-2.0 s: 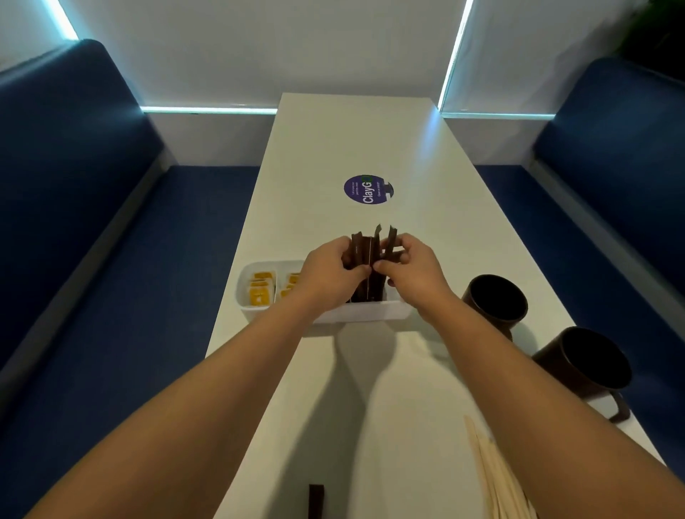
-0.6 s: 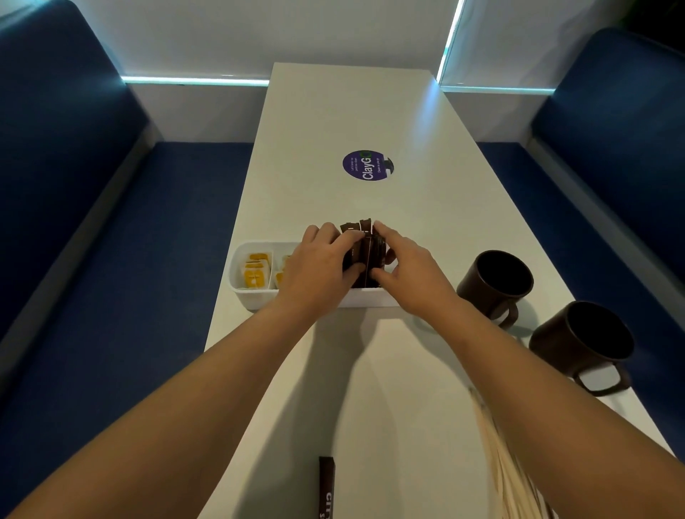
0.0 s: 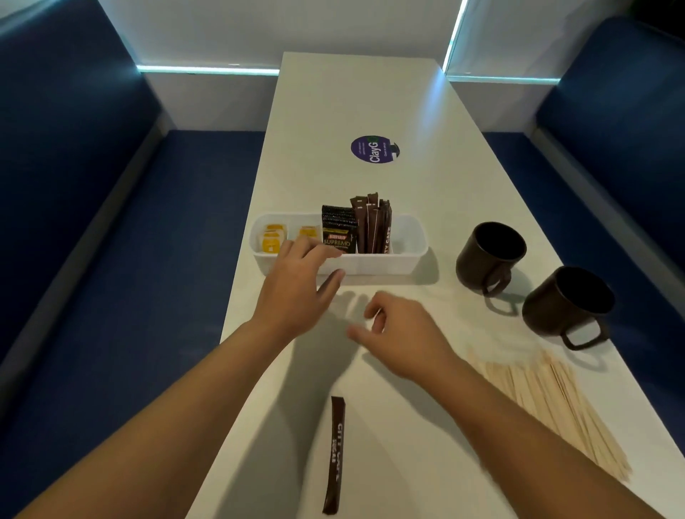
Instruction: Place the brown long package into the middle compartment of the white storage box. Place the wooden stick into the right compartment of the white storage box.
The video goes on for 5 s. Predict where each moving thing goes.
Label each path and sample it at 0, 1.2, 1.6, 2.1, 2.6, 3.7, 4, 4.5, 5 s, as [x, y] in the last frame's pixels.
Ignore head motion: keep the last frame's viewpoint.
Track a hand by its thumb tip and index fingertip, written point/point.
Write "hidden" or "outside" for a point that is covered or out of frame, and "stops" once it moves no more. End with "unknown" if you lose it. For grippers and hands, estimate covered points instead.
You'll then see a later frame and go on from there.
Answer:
long brown packet: [335, 455] [358, 274] [365, 203] [359, 232] [355, 238] hidden hidden hidden hidden
left hand: [339, 269]/[336, 251] [354, 236]/[356, 240] [364, 156]/[365, 157] [358, 210]/[361, 208] [357, 222]/[357, 206] [535, 406]/[494, 380] [558, 416]/[495, 402] [529, 407]/[519, 411] [532, 416]/[519, 411]
right hand: [346, 325]/[365, 316] [361, 265]/[374, 253] [402, 245]/[393, 237] [401, 249]/[389, 253] [398, 256]/[387, 255] [579, 439]/[591, 413] [566, 421]/[591, 393] [574, 420]/[569, 405] [564, 417]/[561, 408]

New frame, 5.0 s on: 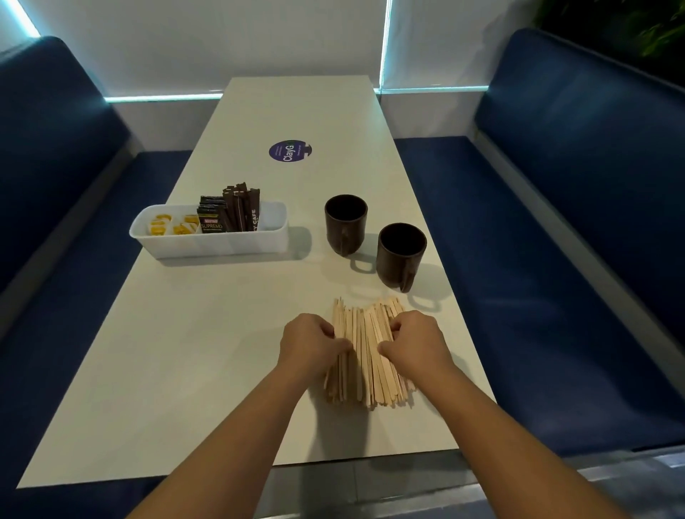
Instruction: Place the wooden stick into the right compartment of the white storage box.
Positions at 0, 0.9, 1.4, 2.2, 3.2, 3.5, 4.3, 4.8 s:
bundle of wooden sticks: [339, 347] [335, 330] [286, 241] [269, 184] [269, 205] [270, 210] [268, 203] [268, 203]
bundle of wooden sticks: [389, 347] [389, 325] [316, 245] [286, 193] [283, 209] [283, 210] [280, 203] [280, 203]
left hand: [350, 339]/[339, 337] [340, 314]/[341, 313] [287, 228]/[290, 224] [269, 178]/[271, 173] [272, 197]/[260, 200] [270, 194]/[262, 198] [277, 192]/[271, 183] [327, 276]/[317, 265]
right hand: [383, 342]/[384, 337] [383, 314]/[379, 308] [314, 232]/[310, 226] [282, 187]/[278, 181] [279, 201]/[278, 196] [279, 199]/[283, 192] [285, 184]/[283, 165] [357, 286]/[361, 277]

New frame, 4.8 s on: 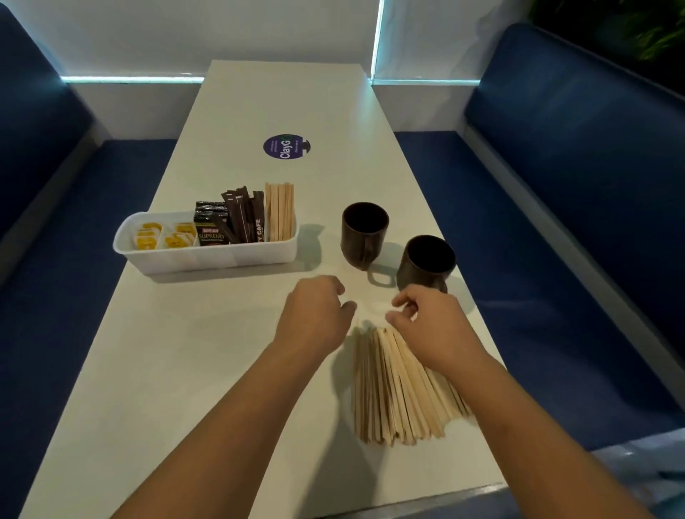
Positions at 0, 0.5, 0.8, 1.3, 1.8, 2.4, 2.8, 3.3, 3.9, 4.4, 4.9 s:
bundle of wooden sticks: hidden hidden [377, 377] [371, 370] [365, 362] [285, 243] [261, 180] [269, 209] [269, 208] hidden hidden
bundle of wooden sticks: hidden hidden [414, 373] [425, 372] [427, 360] [334, 242] [297, 171] [291, 205] [283, 208] hidden hidden
left hand: [353, 297]/[339, 283] [395, 364]/[366, 362] [387, 362]/[370, 369] [371, 357]/[366, 356] [375, 351]/[368, 346] [289, 224]/[286, 217] [268, 172]/[263, 169] [275, 213]/[269, 209] [273, 208]/[267, 200] [284, 212]/[277, 206] [370, 319]/[345, 322]
right hand: [389, 309]/[391, 297] [403, 372]/[422, 354] [408, 363]/[413, 352] [418, 364]/[416, 361] [421, 349]/[412, 340] [329, 237]/[323, 229] [293, 169]/[290, 162] [291, 205]/[287, 205] [281, 208]/[291, 195] [304, 213]/[306, 201] [394, 337]/[409, 322]

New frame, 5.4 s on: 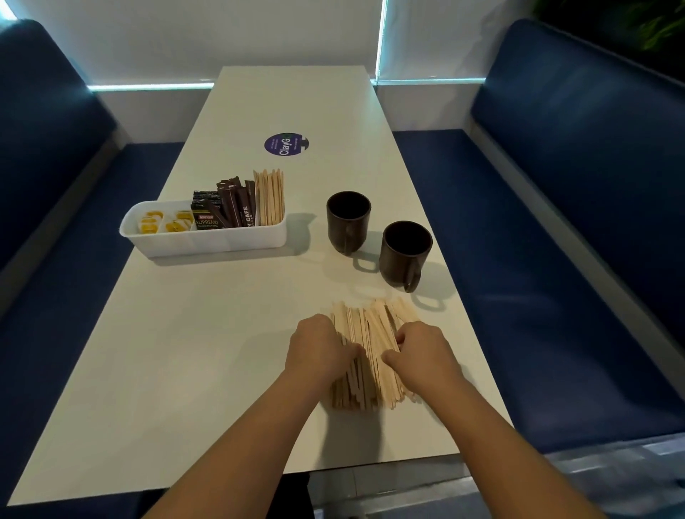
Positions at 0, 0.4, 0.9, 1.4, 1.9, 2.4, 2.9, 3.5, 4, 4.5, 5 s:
bundle of wooden sticks: [345, 353] [344, 345] [325, 301] [254, 179] [267, 189] [262, 187] hidden hidden hidden hidden hidden
bundle of wooden sticks: [396, 351] [396, 341] [373, 306] [327, 225] [307, 195] [304, 199] [279, 200] [258, 168] [265, 196] [266, 195] hidden
left hand: [362, 343]/[337, 348] [351, 334]/[339, 339] [328, 297]/[318, 299] [257, 172]/[251, 175] [268, 192]/[263, 194] [268, 167]/[264, 183] [288, 180]/[283, 190] [260, 142]/[258, 151] [270, 194]/[258, 194] [270, 191]/[255, 190] [283, 182]/[274, 183]
right hand: [386, 350]/[393, 346] [387, 332]/[388, 330] [367, 306]/[366, 301] [323, 228]/[320, 224] [304, 197]/[301, 197] [301, 201]/[298, 201] [280, 205]/[272, 201] [261, 207]/[265, 200] [273, 217]/[274, 220] [274, 218]/[276, 218] [299, 217]/[300, 210]

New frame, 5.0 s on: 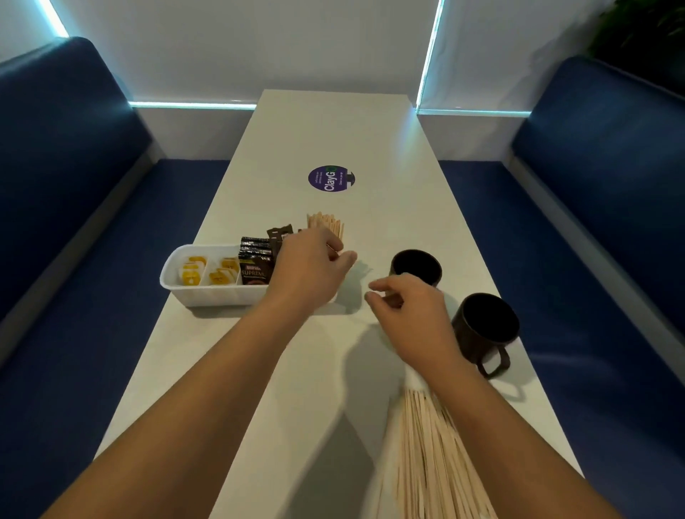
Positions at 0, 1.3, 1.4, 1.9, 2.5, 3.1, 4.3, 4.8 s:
bundle of wooden sticks: hidden [410, 451] [410, 443] [396, 414] [326, 316] [284, 288] [309, 273] [302, 241]
bundle of wooden sticks: hidden [475, 453] [477, 442] [455, 403] [368, 231] [316, 240] [322, 236] hidden
left hand: [354, 246]/[340, 244] [417, 436]/[407, 450] [420, 431]/[407, 437] [405, 404]/[396, 407] [329, 310]/[331, 307] [286, 282]/[288, 278] [315, 271]/[319, 260] [309, 241]/[316, 236]
right hand: [371, 289]/[370, 278] [476, 447]/[465, 438] [477, 438]/[467, 426] [455, 409]/[446, 392] [368, 244]/[362, 234] [320, 249]/[316, 245] [323, 296]/[313, 263] [335, 269]/[331, 255]

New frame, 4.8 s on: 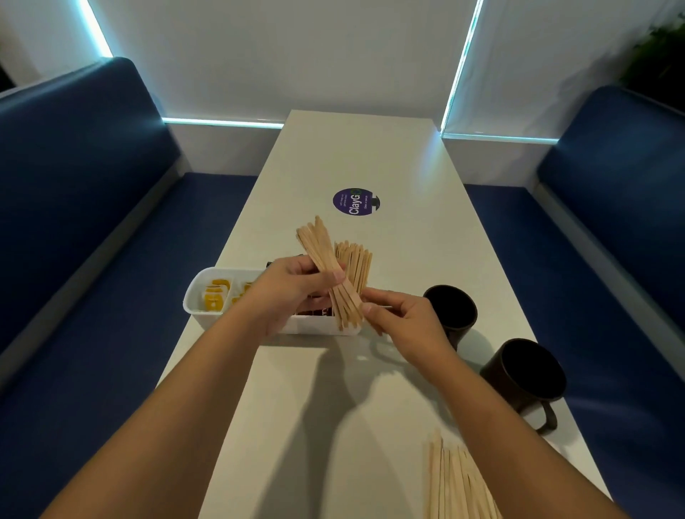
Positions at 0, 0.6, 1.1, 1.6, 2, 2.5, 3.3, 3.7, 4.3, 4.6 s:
bundle of wooden sticks: [332, 274] [346, 271] [345, 280] [346, 280] [342, 281] [339, 291] [339, 291] [339, 291] hidden hidden
bundle of wooden sticks: hidden hidden hidden hidden hidden hidden [430, 515] [416, 452] [331, 255] [337, 261]
bundle of wooden sticks: hidden hidden hidden hidden hidden hidden outside [479, 446] [384, 255] [367, 253]
left hand: [340, 274]/[346, 268] [355, 274]/[353, 265] [357, 288]/[343, 287] [353, 279]/[343, 274] [351, 279]/[344, 276] [426, 400]/[403, 390] [439, 512]/[424, 517] [429, 448]/[418, 447] [342, 256]/[337, 254] [347, 262]/[340, 261]
right hand: [365, 305]/[360, 288] [354, 317]/[365, 295] [352, 317]/[365, 292] [353, 318]/[362, 296] [356, 320]/[366, 293] [471, 430]/[471, 403] [494, 512]/[492, 510] [474, 450]/[470, 432] [377, 264]/[377, 257] [362, 259]/[362, 251]

